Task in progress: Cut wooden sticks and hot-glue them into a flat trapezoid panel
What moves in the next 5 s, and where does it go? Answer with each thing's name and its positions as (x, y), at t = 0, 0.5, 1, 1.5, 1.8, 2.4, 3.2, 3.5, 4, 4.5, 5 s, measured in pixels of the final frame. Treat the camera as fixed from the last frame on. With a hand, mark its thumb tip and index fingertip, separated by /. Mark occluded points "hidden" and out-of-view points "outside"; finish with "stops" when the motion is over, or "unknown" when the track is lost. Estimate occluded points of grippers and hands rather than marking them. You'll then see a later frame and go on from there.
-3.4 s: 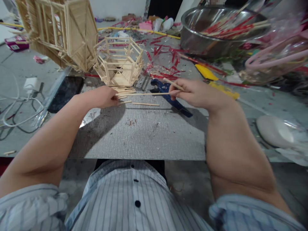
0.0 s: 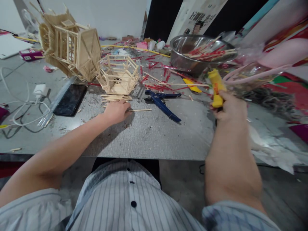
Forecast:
yellow hot glue gun: (217, 87) (229, 77) (163, 95) (156, 102) (159, 100) (158, 102) (155, 104) (155, 104) (154, 105) (152, 106) (157, 100)
short wooden stick: (141, 110) (141, 110) (141, 110) (141, 110) (141, 110) (140, 111) (150, 126) (149, 127) (147, 124) (146, 125) (147, 118)
left hand: (130, 112)/(128, 108) (130, 111)/(129, 112) (122, 113)/(122, 113) (118, 110)/(119, 111) (121, 105)/(124, 106) (120, 109)/(121, 110) (119, 111)/(120, 113) (119, 111)/(121, 113) stops
right hand: (217, 93)/(217, 93) (209, 87)/(213, 83) (150, 106)/(154, 104) (146, 111)/(149, 109) (149, 106)/(153, 110) (148, 108)/(154, 112) (145, 110)/(150, 111) (148, 111)/(151, 114) (147, 110)/(150, 115) (146, 113)/(147, 115) (148, 103)/(150, 107)

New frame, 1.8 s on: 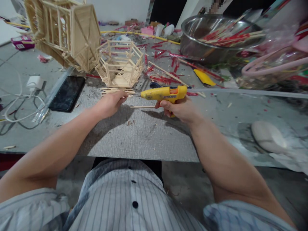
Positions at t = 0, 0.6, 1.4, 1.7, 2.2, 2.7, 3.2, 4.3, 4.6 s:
yellow hot glue gun: (167, 94) (165, 96) (162, 98) (162, 99) (160, 99) (158, 101) (164, 94) (169, 90) (169, 91)
short wooden stick: (143, 107) (143, 107) (154, 123) (153, 124) (150, 122) (150, 123) (151, 114) (148, 98) (148, 87)
left hand: (122, 99)/(125, 100) (121, 104)/(122, 105) (119, 106)/(122, 108) (120, 106)/(122, 108) (120, 107)/(121, 108) (120, 107)/(120, 108) (122, 108)/(121, 109) (120, 107)/(119, 108) (118, 106)/(118, 107)
right hand: (154, 101)/(158, 106) (153, 103)/(159, 108) (149, 105)/(155, 107) (153, 107)/(156, 110) (152, 106)/(155, 111) (151, 109)/(152, 111) (152, 97)/(155, 102) (161, 95)/(158, 99) (160, 96)/(158, 98)

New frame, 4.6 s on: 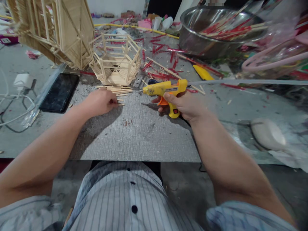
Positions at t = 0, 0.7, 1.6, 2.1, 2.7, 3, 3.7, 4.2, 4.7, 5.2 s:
yellow hot glue gun: (168, 89) (157, 99) (160, 97) (160, 97) (159, 96) (170, 87) (175, 82) (180, 77) (193, 72) (193, 71)
short wooden stick: (145, 83) (145, 83) (145, 83) (145, 83) (145, 83) (145, 83) (145, 83) (145, 83) (152, 90) (152, 96)
left hand: (115, 105)/(115, 106) (115, 105)/(118, 108) (119, 104)/(120, 106) (119, 103)/(120, 106) (119, 104)/(120, 106) (119, 105)/(120, 107) (119, 106)/(119, 108) (118, 96)/(119, 97) (142, 87)/(147, 89) (150, 92)/(149, 95)
right hand: (158, 94)/(156, 96) (144, 109)/(153, 112) (145, 105)/(157, 109) (146, 105)/(157, 108) (148, 104)/(158, 107) (160, 90)/(162, 95) (167, 82)/(167, 90) (175, 74)/(173, 83) (185, 67)/(183, 76) (187, 65)/(181, 80)

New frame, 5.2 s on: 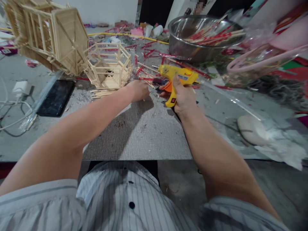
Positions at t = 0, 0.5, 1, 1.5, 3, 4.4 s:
yellow hot glue gun: (178, 75) (177, 75) (170, 80) (159, 90) stops
short wooden stick: (144, 99) (143, 104) (110, 86) (110, 92) stops
left hand: (143, 95)/(142, 98) (142, 102)/(141, 105) (113, 94)/(115, 91) (109, 89)/(104, 95) (105, 87)/(105, 94) (108, 84)/(105, 94)
right hand: (173, 70)/(168, 83) (172, 72)/(168, 84) (161, 80)/(159, 88) (151, 95)/(152, 98) (151, 99)/(154, 102) (151, 98)/(155, 102)

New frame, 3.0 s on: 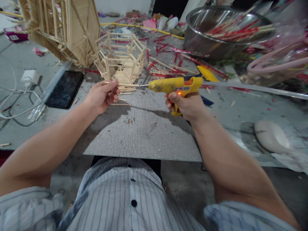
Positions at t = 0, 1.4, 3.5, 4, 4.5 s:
yellow hot glue gun: (178, 85) (178, 86) hidden (216, 86) (200, 100)
left hand: (116, 80)/(116, 87) (120, 77)/(116, 87) (123, 79)/(115, 86) (121, 81)/(115, 87) (120, 80)/(114, 88)

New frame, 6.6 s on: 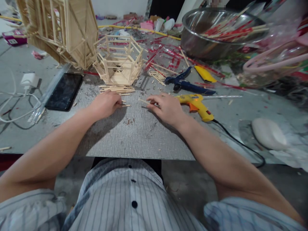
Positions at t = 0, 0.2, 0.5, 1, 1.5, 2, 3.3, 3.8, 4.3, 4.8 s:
short wooden stick: (147, 102) (141, 107) (137, 105) stops
right hand: (145, 105)/(144, 102) (140, 107)/(141, 108) stops

